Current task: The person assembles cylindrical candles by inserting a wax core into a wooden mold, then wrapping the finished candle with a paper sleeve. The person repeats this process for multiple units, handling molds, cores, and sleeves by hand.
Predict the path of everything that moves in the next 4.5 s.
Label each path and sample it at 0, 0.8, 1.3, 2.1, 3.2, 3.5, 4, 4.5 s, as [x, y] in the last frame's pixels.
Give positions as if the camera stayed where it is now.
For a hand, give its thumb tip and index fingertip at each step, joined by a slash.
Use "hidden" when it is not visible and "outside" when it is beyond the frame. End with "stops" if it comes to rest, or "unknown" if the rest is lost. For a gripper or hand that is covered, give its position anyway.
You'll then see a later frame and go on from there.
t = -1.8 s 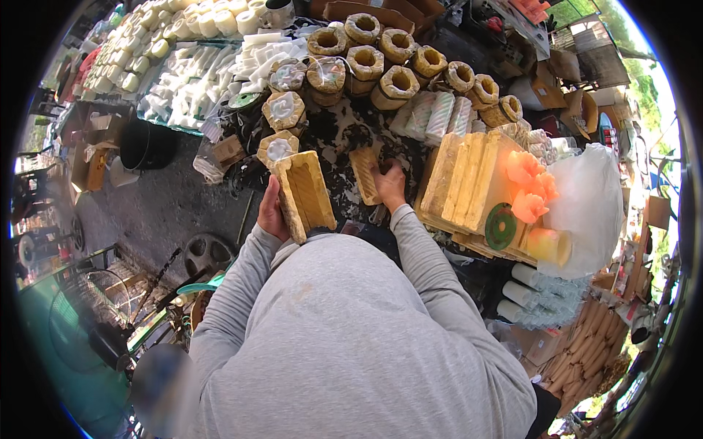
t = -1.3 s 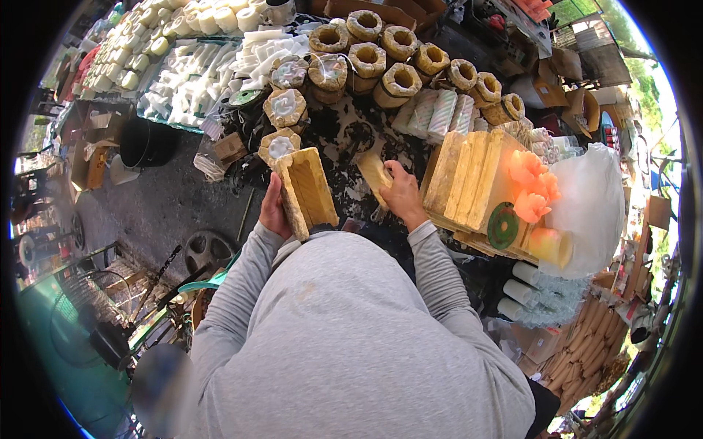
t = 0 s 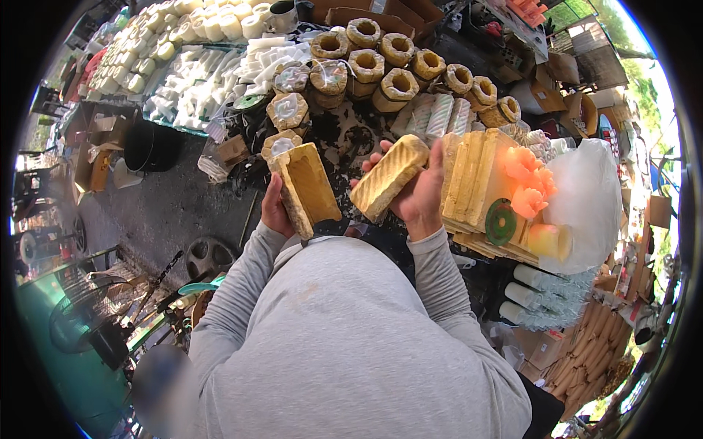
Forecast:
large yellow mold shell: [308, 189] [314, 177] [341, 196] [339, 186] [330, 187] [340, 189] [338, 188] [339, 182]
narrow yellow mold segment: [389, 176] [337, 173] [356, 197] [353, 189] [339, 194] [353, 193] [352, 191] [352, 184]
black rubber band: hidden hidden hidden hidden hidden hidden [376, 154] [366, 176]
left hand: [270, 174]/[300, 164] [321, 184]/[316, 156] [340, 230]/[331, 178] [343, 208]/[329, 167] [346, 202]/[324, 169] [348, 206]/[323, 168] [347, 206]/[323, 167] [347, 199]/[322, 164]
right hand: [439, 145]/[389, 142] [326, 196]/[344, 153] [339, 225]/[343, 175] [327, 209]/[341, 156] [321, 202]/[332, 160] [369, 167]/[365, 159] [369, 164]/[373, 148] [367, 178]/[366, 148]

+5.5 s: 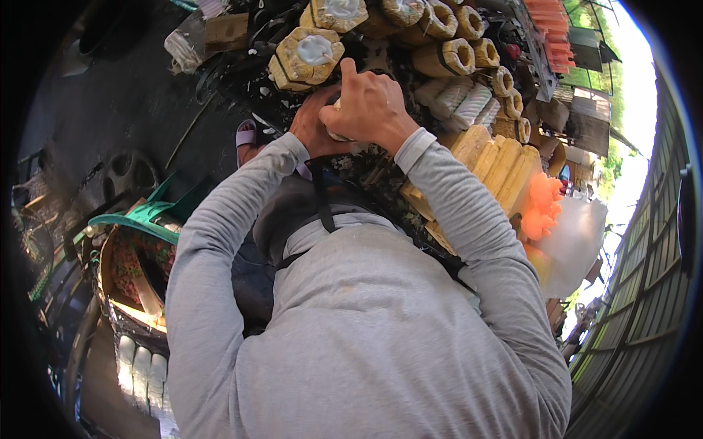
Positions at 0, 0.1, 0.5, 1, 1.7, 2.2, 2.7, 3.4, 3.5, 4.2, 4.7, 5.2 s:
large yellow mold shell: [333, 119] [342, 121] [354, 120] [352, 125] [355, 133] [339, 119] [370, 112] [370, 112] [370, 112] [370, 112] [370, 112] [357, 118]
black rubber band: [349, 129] [345, 129] [331, 130] [325, 134] hidden hidden hidden hidden hidden hidden hidden hidden
black rubber band: hidden hidden hidden hidden hidden hidden [366, 157] [331, 157] [329, 169] [343, 91] [337, 98] [333, 96]
left hand: [347, 145]/[344, 87] [346, 145]/[341, 87] [345, 146]/[343, 94] [341, 147]/[338, 98] [331, 105]/[358, 115] [301, 102]/[341, 119] [347, 171]/[343, 149] [336, 175]/[331, 145] [331, 172]/[329, 151] [326, 103]/[320, 84] [318, 93]/[310, 99] [309, 94]/[304, 99]
right hand: [335, 110]/[353, 70] [335, 108]/[358, 72] [368, 102]/[361, 84] [370, 94]/[371, 95] [342, 166]/[375, 110] [403, 103]/[410, 101] [383, 164]/[377, 163] [347, 167]/[341, 162] [345, 166]/[344, 159] [362, 91]/[358, 108] [357, 99]/[347, 98] [351, 97]/[342, 100]

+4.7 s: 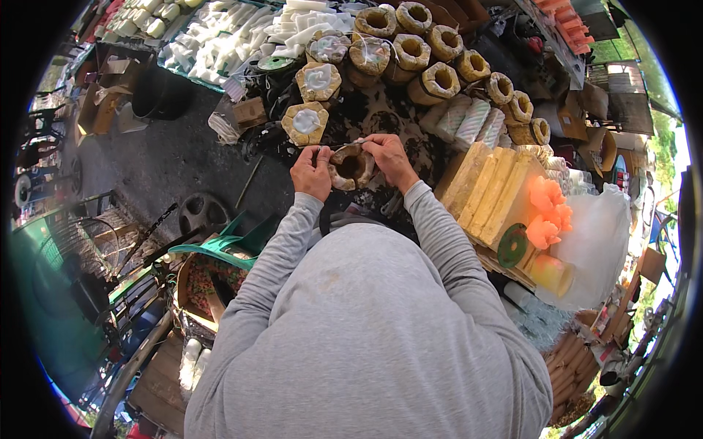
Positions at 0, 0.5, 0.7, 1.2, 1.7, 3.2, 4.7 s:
large yellow mold shell: [350, 167] [350, 165] [353, 168] [357, 166] [366, 168] [349, 171] [357, 143]
left hand: [328, 147]/[325, 152] [326, 147]/[325, 150] [324, 149]/[324, 145] [366, 194]/[335, 144] [354, 192]/[373, 148] [339, 201]/[355, 156] [338, 175]/[348, 122]
right hand: [363, 144]/[355, 145] [362, 141]/[355, 145] [364, 144]/[355, 145] [377, 132]/[349, 145] [373, 129]/[386, 129] [374, 109]/[386, 108] [391, 115]/[407, 108]

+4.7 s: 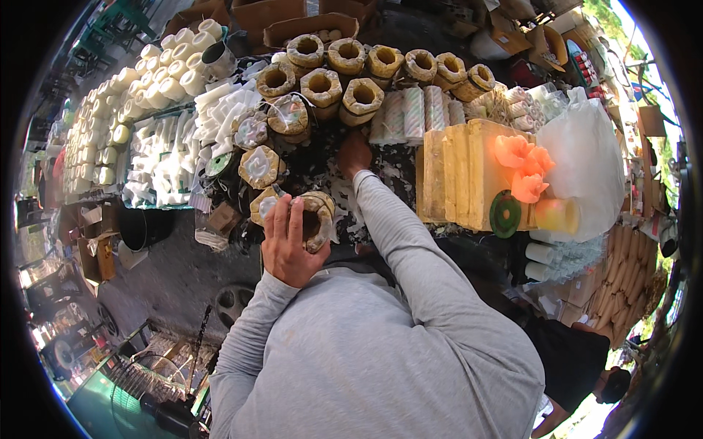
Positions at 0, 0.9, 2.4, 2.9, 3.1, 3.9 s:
large yellow mold shell: [311, 222] [340, 134] [338, 124] stops
left hand: [319, 239]/[299, 197] [333, 155]/[336, 110] [295, 231]/[266, 199] [333, 254]/[324, 221] [343, 240]/[319, 206] [331, 215]/[308, 170]
right hand: [343, 146]/[353, 130] [341, 187]/[346, 173] [337, 146]/[366, 118] [325, 201]/[333, 179] [320, 197]/[321, 175] [399, 195]/[407, 174]

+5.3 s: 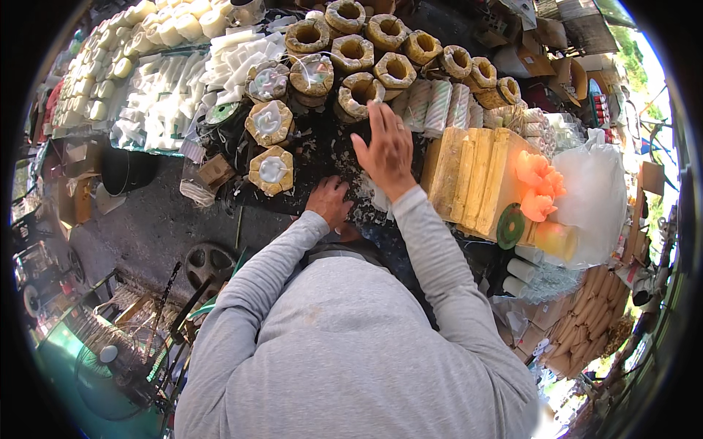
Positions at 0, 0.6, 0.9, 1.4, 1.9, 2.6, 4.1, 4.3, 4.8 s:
wax-filled yellow cylindrical mold: [311, 78] [311, 78] [311, 78] [314, 75] [322, 107] [343, 178] [334, 174] [336, 185] [338, 198]
left hand: [349, 205]/[346, 184] [336, 223]/[329, 202] [328, 223]/[319, 198] [286, 145]/[274, 114] [296, 103]/[288, 73] [323, 174]/[329, 190] [346, 197]/[315, 152] [345, 206]/[320, 152] [323, 214]/[310, 177]
right hand: [361, 142]/[370, 118] [350, 119]/[360, 105] [310, 98]/[315, 56] [317, 92]/[320, 61] [325, 122]/[329, 79] [336, 192]/[350, 153] [374, 154]/[381, 151] [382, 152]/[395, 142] [386, 199]/[354, 187]

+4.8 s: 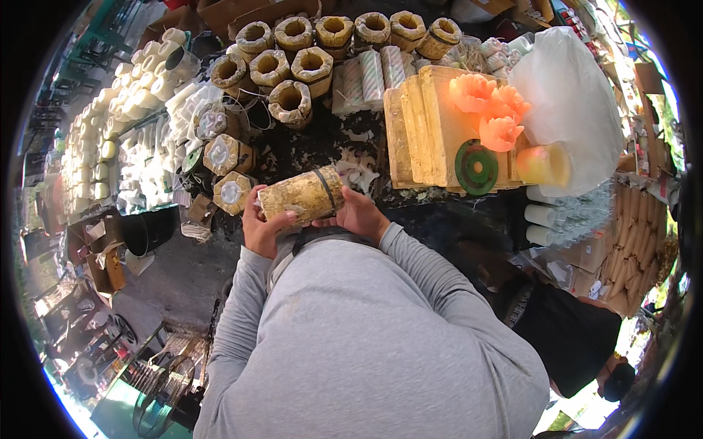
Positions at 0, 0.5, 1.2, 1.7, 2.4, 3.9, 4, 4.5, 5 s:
wax-filled yellow cylindrical mold: [301, 198] [291, 203] [285, 210] [285, 210] [297, 189] [304, 187] [303, 186] [299, 183] [296, 183]
small dark-handled knife: hidden hidden hidden hidden hidden [377, 183] [379, 180] [359, 190] [336, 195]
left hand: [288, 217]/[272, 187] [268, 233]/[255, 182] [259, 234]/[246, 178] [254, 229]/[244, 178] [300, 205]/[290, 164] [318, 204]/[292, 163] [317, 203]/[286, 164] [321, 198]/[275, 165] [316, 205]/[279, 163]
right hand: [346, 184]/[318, 183] [338, 173]/[311, 178] [332, 185]/[316, 187] [340, 189]/[330, 198] [319, 191]/[322, 172] [371, 187]/[385, 178] [374, 184]/[387, 175] [350, 199]/[348, 193] [339, 203]/[341, 197]

